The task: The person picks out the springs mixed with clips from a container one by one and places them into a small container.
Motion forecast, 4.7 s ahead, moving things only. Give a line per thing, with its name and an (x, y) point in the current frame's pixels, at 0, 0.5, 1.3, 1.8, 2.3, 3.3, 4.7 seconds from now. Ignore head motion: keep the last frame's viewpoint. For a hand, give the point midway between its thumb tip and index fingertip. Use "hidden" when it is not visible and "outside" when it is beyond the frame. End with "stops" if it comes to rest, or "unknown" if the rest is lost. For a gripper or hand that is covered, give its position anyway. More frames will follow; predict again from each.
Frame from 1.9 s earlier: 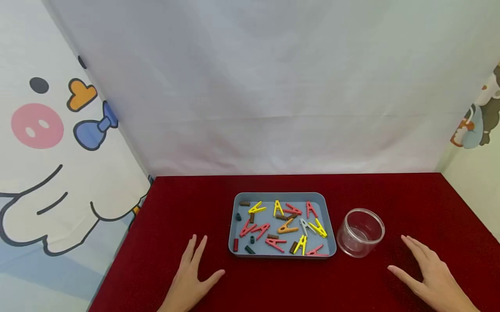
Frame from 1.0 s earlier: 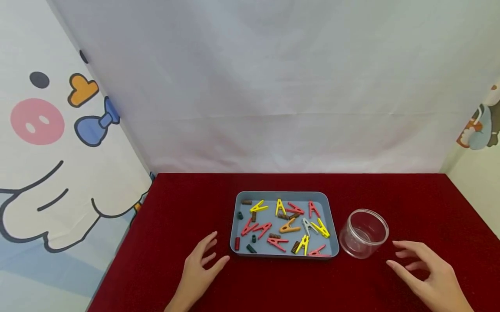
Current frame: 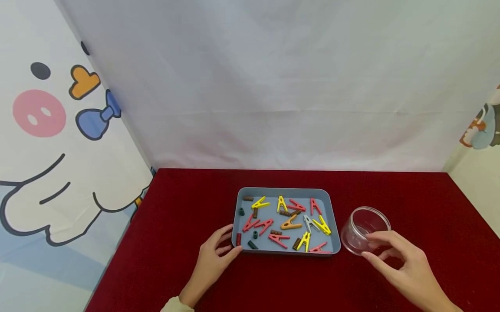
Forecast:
right hand: (356, 242) (341, 240) (321, 236) (309, 235) (300, 234) (289, 236) (290, 236)

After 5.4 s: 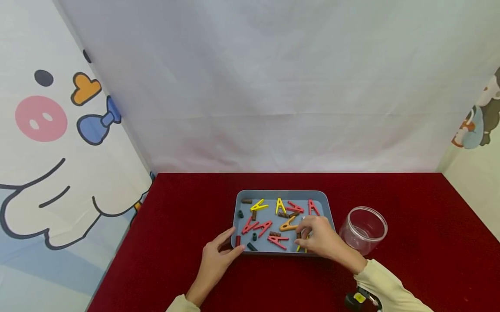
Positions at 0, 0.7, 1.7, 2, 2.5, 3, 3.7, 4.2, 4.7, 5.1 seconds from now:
brown coil spring: (298, 237) (301, 236) (308, 233) (310, 231) (320, 229) (330, 227) (345, 222) (354, 221) (360, 221) (366, 221)
right hand: (290, 234) (292, 234) (298, 230) (301, 229) (311, 227) (323, 225) (337, 221) (345, 221) (351, 220) (356, 221)

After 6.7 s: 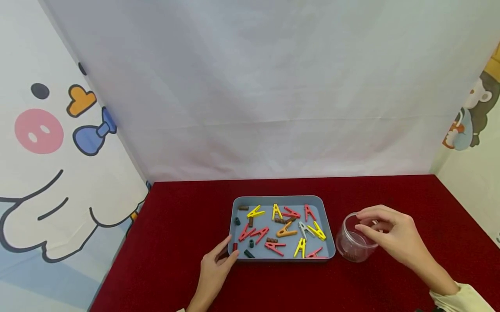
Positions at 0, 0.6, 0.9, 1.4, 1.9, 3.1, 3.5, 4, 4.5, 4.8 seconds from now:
right hand: (347, 220) (333, 222) (324, 224) (314, 225) (301, 225) (283, 228) (277, 230) (273, 231) (269, 233) (267, 234)

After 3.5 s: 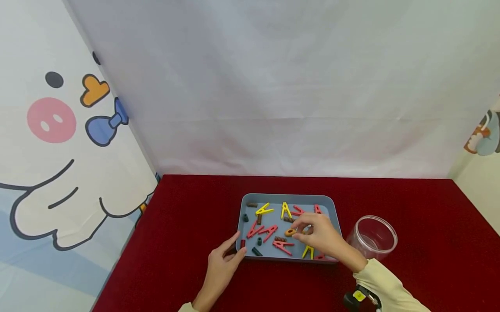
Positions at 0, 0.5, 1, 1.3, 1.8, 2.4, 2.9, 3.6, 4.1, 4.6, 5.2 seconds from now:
brown coil spring: (280, 239) (280, 239) (280, 239) (280, 239) (280, 239) (281, 240) (280, 240) (279, 239) (283, 234) (290, 233) (302, 234)
right hand: (286, 229) (281, 230) (278, 232) (276, 233) (274, 232) (274, 233) (275, 235) (273, 233) (277, 232) (285, 229) (295, 229)

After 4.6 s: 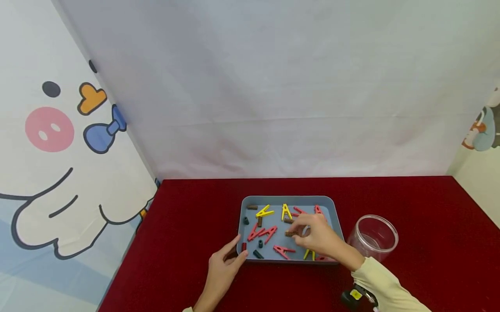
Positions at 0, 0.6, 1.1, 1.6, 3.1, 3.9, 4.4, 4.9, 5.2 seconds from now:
brown coil spring: (291, 234) (302, 235) (315, 231) (325, 232) (360, 233) (372, 233) hidden hidden hidden
right hand: (286, 230) (296, 230) (307, 228) (318, 228) (350, 230) (362, 230) (364, 228) (353, 225) (343, 225)

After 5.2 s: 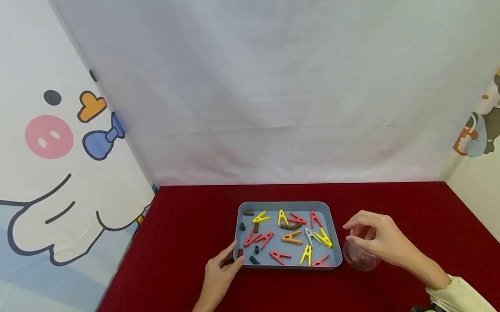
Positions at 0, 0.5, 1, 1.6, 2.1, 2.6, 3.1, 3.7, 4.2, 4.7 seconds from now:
right hand: (338, 230) (315, 234) (294, 235) (280, 237) (271, 240) (263, 241) (256, 241) (252, 244) (256, 241) (263, 239)

